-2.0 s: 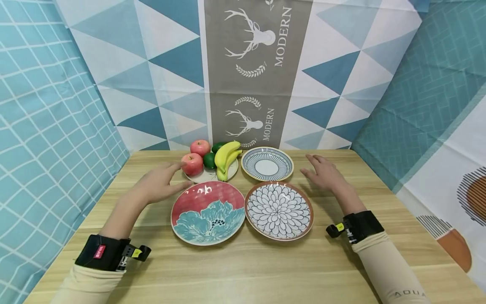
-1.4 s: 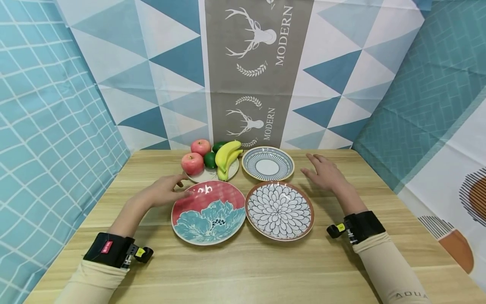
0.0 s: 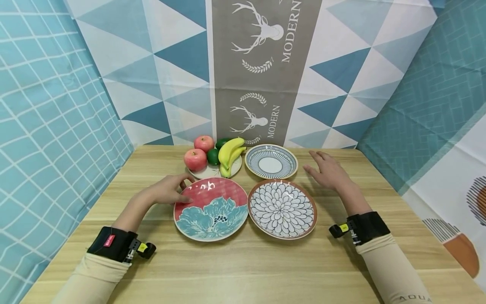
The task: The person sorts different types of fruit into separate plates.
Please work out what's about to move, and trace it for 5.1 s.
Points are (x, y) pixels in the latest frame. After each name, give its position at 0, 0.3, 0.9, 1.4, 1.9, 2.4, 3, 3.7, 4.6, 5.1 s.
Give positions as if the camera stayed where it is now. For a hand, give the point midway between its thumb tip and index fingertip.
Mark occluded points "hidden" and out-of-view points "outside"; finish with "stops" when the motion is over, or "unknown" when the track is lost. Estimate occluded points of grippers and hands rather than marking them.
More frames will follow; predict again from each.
right hand: (305, 158) (304, 156) (293, 146) (279, 139) (260, 136) (251, 136) (242, 139) (233, 141) (220, 147) (219, 148)

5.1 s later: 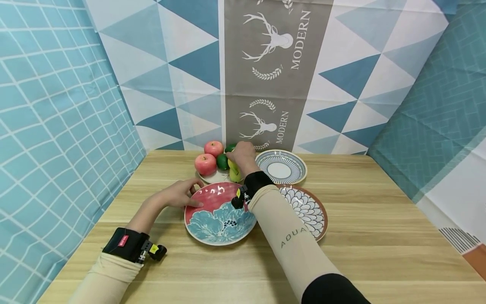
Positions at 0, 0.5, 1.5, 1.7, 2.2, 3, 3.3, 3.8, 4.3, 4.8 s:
large yellow banana: (232, 162) (233, 163) (237, 154) (238, 152) (238, 148) (229, 149) (226, 155) (223, 172) (220, 188) (218, 206)
right hand: (229, 153) (230, 153) (231, 155) (233, 154) (232, 153) (224, 157) (223, 164) (222, 182) (215, 195) (213, 210)

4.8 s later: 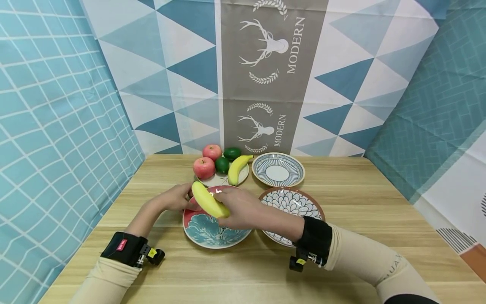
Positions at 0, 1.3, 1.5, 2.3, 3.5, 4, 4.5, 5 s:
large yellow banana: (216, 209) (214, 232) stops
right hand: (211, 212) (210, 233) (210, 234) (210, 232) (219, 182) (225, 167) (226, 169) (227, 171)

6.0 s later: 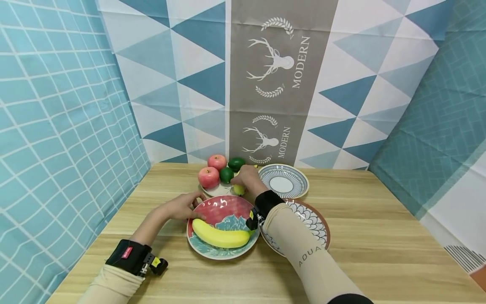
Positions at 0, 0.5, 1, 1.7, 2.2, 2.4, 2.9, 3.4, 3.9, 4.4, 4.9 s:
small yellow banana: (239, 184) (239, 185) (242, 185) (242, 184) (244, 176) (242, 174) (238, 176) (229, 185) (224, 197) (222, 206) (221, 214)
right hand: (233, 181) (232, 182) (233, 181) (233, 182) (236, 185) (238, 186) (236, 188) (227, 197) (225, 204) (224, 212) (222, 216)

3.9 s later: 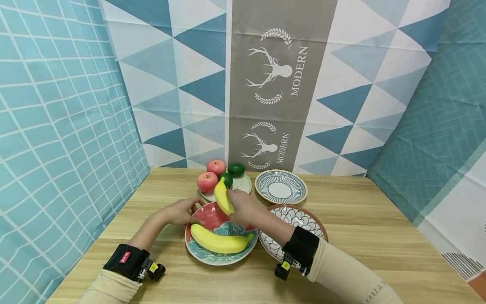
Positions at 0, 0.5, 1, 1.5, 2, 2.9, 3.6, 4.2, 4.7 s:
small yellow banana: (223, 200) (220, 210) (220, 218) (221, 220) (222, 221) (223, 220) (224, 220) (227, 223) (227, 223)
right hand: (224, 209) (222, 216) (221, 220) (222, 223) (223, 222) (223, 224) (222, 220) (236, 199) (249, 192)

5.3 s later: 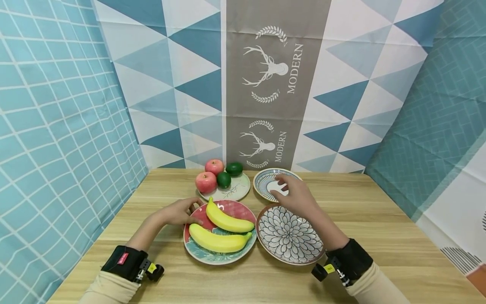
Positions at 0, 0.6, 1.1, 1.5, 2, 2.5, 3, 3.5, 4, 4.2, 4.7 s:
right hand: (269, 186) (290, 187) (300, 197) (304, 203) (303, 213) stops

